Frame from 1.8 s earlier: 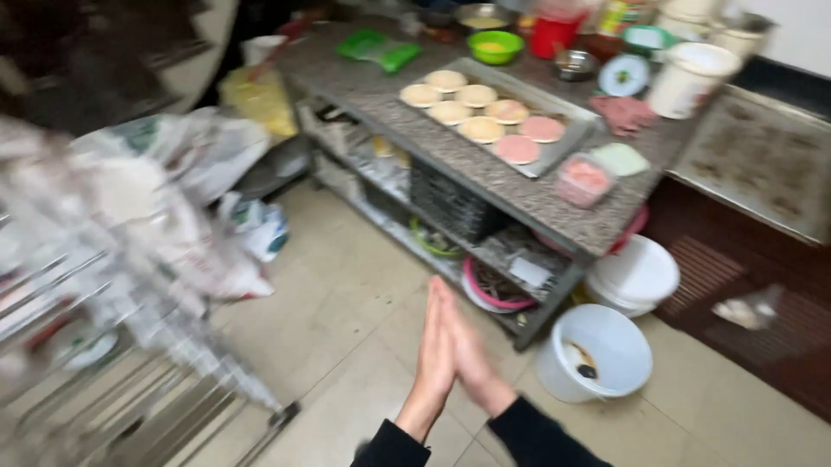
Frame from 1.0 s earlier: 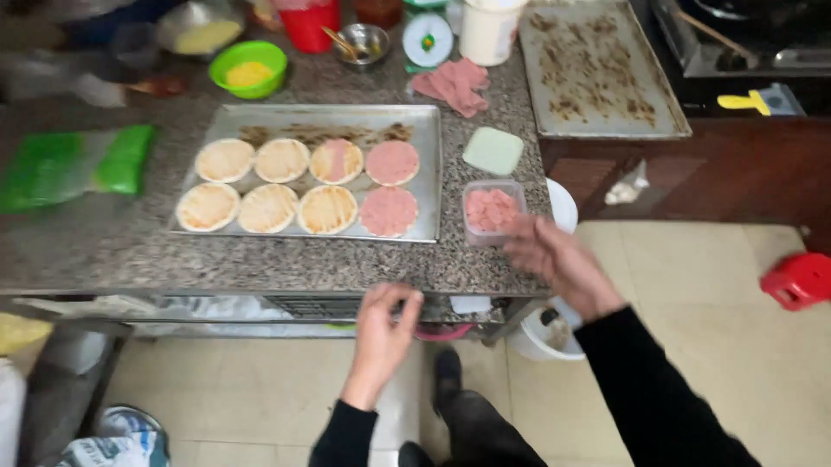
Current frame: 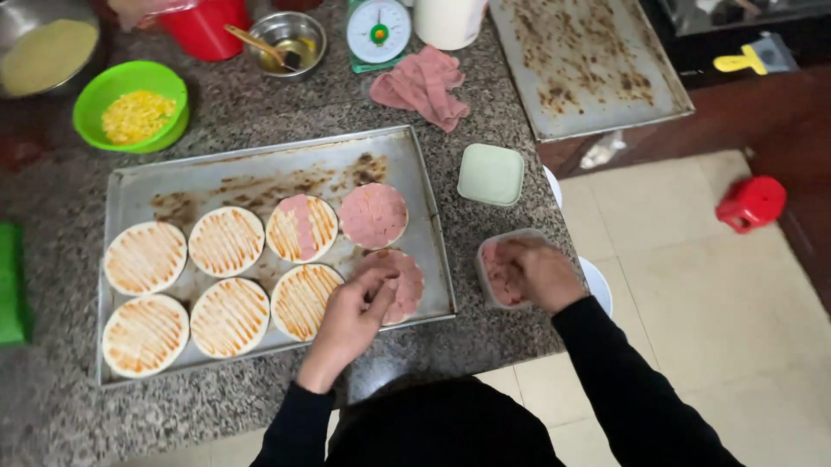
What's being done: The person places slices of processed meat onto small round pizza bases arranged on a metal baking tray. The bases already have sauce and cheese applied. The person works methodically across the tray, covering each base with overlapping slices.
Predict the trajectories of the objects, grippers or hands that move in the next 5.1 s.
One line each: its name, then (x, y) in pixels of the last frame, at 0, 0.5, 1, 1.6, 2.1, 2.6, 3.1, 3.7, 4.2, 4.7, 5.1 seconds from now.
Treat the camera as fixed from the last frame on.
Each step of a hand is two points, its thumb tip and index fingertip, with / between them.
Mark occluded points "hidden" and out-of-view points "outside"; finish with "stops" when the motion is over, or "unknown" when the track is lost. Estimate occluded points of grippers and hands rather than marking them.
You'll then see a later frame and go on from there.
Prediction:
handful of pink meat slices: hidden (512, 260) (376, 253) (297, 246) (286, 240) (313, 226) (319, 224) (301, 218) (283, 224) (276, 232) (268, 229)
left hand: (395, 287)/(402, 278) (374, 276)/(386, 274) (366, 259)/(367, 238) (287, 245)/(288, 248) (255, 243)/(256, 246) (272, 214)/(274, 218) (269, 215)/(264, 220) (255, 210)/(250, 215) (277, 232)/(277, 219) (269, 241)/(273, 239) (258, 233)/(262, 233)
right hand: (504, 271)/(500, 261) (519, 256)/(513, 249) (379, 228)/(361, 241) (300, 252)/(301, 248) (281, 239)/(284, 241) (306, 219)/(305, 218) (318, 216)/(308, 220) (300, 203)/(299, 215) (282, 215)/(280, 217) (264, 212)/(263, 226) (261, 221)/(269, 231)

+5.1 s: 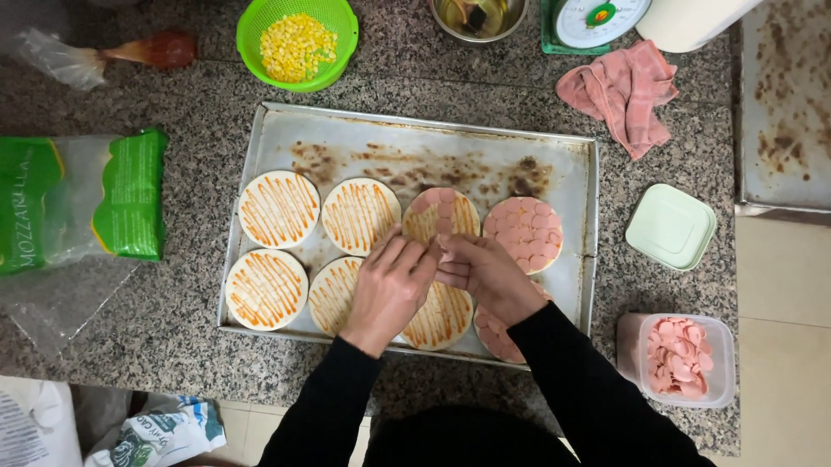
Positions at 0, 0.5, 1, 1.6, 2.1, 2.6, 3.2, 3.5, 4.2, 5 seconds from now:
handful of pink meat slices: (444, 250) (445, 254) (443, 260) (447, 256) (465, 247) (464, 246) (436, 249) (437, 256) (452, 253) (448, 251)
left hand: (434, 255)/(436, 254) (431, 264)/(435, 260) (436, 267)/(434, 257) (436, 265)/(436, 265) (417, 224)/(416, 223) (407, 216)/(399, 214) (428, 248)/(427, 241) (427, 259)/(423, 255) (407, 229)/(402, 234) (407, 230)/(396, 235)
right hand: (437, 239)/(441, 250) (438, 245)/(436, 245) (441, 246)/(444, 247) (443, 244)/(438, 245) (462, 241)/(454, 235) (463, 239)/(455, 241) (446, 239)/(437, 249) (439, 243)/(431, 251) (454, 243)/(449, 246) (454, 238)/(446, 253)

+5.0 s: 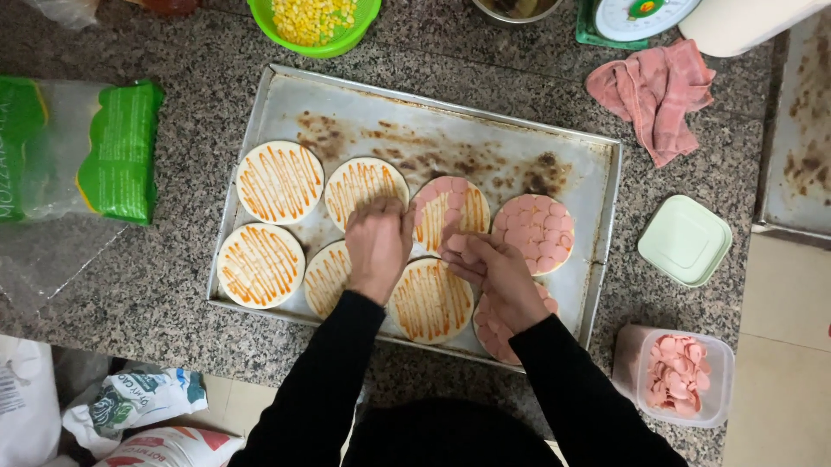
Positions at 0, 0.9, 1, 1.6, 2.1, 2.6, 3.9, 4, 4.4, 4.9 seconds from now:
handful of pink meat slices: (458, 244) (444, 265) (445, 265) (471, 258) (464, 259) (463, 270) (483, 270) (482, 269) stops
left hand: (415, 216)/(402, 219) (434, 269)/(433, 260) (434, 267)/(431, 258) (422, 235)/(419, 237) (420, 229)/(412, 236) (452, 267)/(451, 258) (437, 250)/(430, 252) (432, 246)/(425, 251) (429, 241)/(419, 246) (428, 258)/(434, 249)
right hand: (467, 231)/(456, 245) (449, 255)/(439, 257) (450, 254)/(441, 256) (471, 255)/(470, 253) (468, 253)/(462, 256) (472, 250)/(455, 263) (476, 255)/(477, 260) stops

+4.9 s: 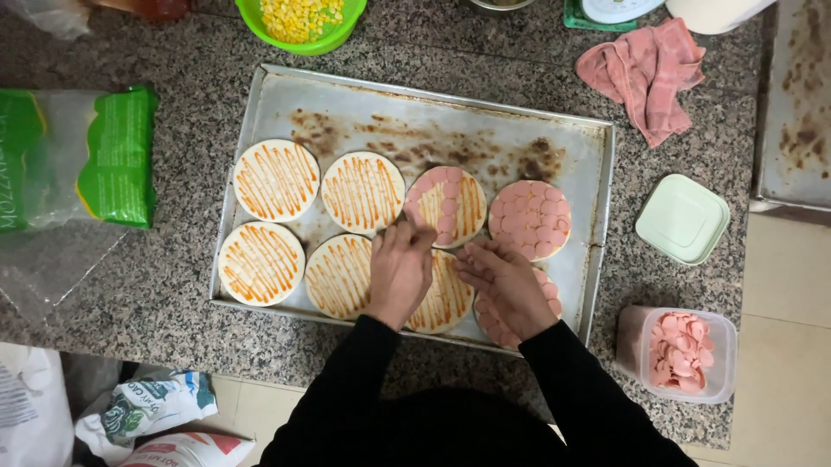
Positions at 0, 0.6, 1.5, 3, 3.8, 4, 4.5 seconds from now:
handful of pink meat slices: (474, 258) (476, 259) (466, 241) (466, 246) (481, 232) stops
left hand: (427, 250)/(433, 240) (425, 252)/(431, 240) (459, 235)/(453, 236) (434, 224)/(432, 226) (437, 185)/(430, 190) (434, 186)/(428, 190) (428, 199)/(434, 189)
right hand: (469, 243)/(471, 250) (476, 240)/(469, 251) (476, 231)/(458, 226) (474, 236)/(462, 233) (480, 228)/(477, 217) (485, 223)/(477, 213) (489, 221)/(477, 211)

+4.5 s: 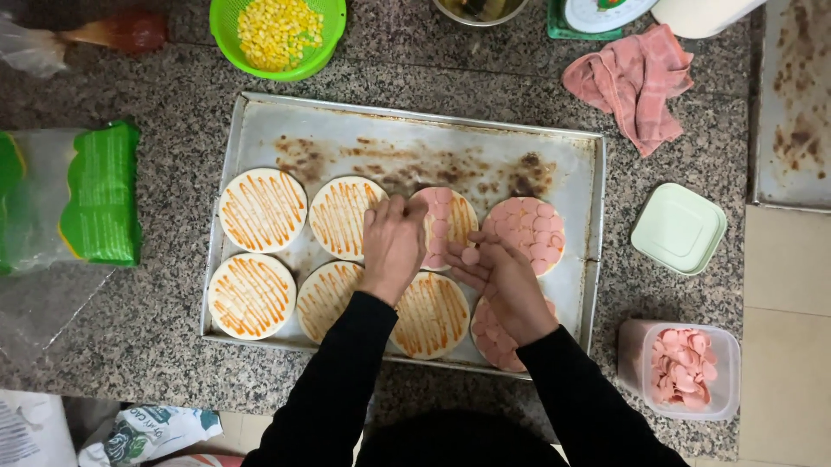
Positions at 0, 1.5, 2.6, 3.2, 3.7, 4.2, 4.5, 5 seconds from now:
handful of pink meat slices: hidden hidden hidden hidden (692, 368) (675, 357) (515, 318) (440, 290)
left hand: (417, 223)/(423, 212) (424, 223)/(417, 225) (422, 248)/(428, 233) (486, 307)/(487, 299) (530, 345)/(529, 335) (582, 375)/(583, 358) (528, 351)/(533, 330) (429, 304)/(430, 299)
right hand: (480, 247)/(467, 236) (480, 249)/(461, 246) (560, 280)/(536, 271) (716, 388)/(722, 378) (682, 398)/(679, 378) (683, 345)/(676, 354) (529, 304)/(504, 295) (449, 274)/(432, 260)

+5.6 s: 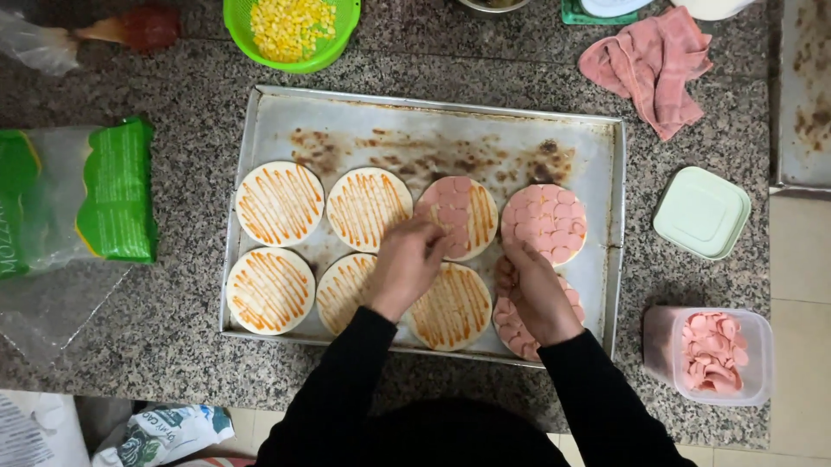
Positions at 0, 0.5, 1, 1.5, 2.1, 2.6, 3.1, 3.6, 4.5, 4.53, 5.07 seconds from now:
handful of pink meat slices: (508, 274) (508, 268) (491, 270) (482, 272) (495, 248) (477, 243) (461, 254) (475, 253) (478, 247) (476, 246) (512, 267)
left hand: (444, 241)/(442, 241) (445, 230)/(437, 235) (487, 264)/(486, 259) (476, 269)/(475, 272) (434, 210)/(436, 209) (433, 206)/(428, 204) (454, 257)/(450, 252) (420, 225)/(417, 227) (439, 223)/(433, 224) (445, 229)/(439, 229) (510, 273)/(507, 269)
right hand: (514, 240)/(502, 258) (510, 247)/(489, 243) (509, 230)/(472, 228) (490, 227)/(449, 227) (502, 234)/(488, 236) (483, 240)/(475, 229) (468, 249)/(460, 233) (475, 248)/(467, 239) (482, 243)/(474, 240) (485, 241)/(475, 239) (521, 265)/(505, 252)

